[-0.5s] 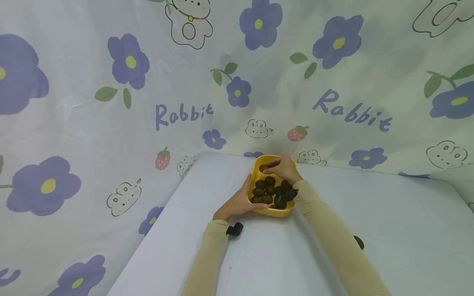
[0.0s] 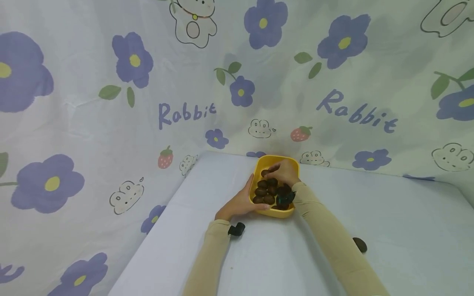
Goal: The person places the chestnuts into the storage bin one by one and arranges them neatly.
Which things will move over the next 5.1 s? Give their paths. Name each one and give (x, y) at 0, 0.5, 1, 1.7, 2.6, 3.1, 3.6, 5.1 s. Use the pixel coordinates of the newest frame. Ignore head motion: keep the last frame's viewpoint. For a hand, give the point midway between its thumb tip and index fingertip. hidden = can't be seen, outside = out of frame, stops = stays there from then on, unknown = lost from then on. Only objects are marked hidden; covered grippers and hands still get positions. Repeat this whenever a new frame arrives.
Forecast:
brown chestnut: (360, 244) (360, 244) (360, 244) (360, 244) (360, 244) (360, 244) (358, 244) (348, 220)
right hand: (259, 175) (258, 177) (257, 177) (262, 165) (337, 188) (352, 213) (352, 236) (342, 224)

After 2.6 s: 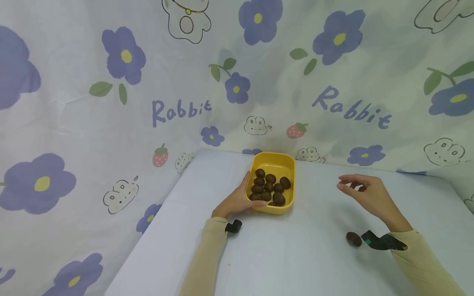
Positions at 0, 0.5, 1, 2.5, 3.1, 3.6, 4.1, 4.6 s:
brown chestnut: (353, 239) (353, 239) (353, 239) (344, 215) (325, 191) (314, 168) (300, 161) (293, 163)
right hand: (332, 184) (347, 209) (347, 231) (337, 219) (319, 192) (306, 168) (294, 162) (286, 164)

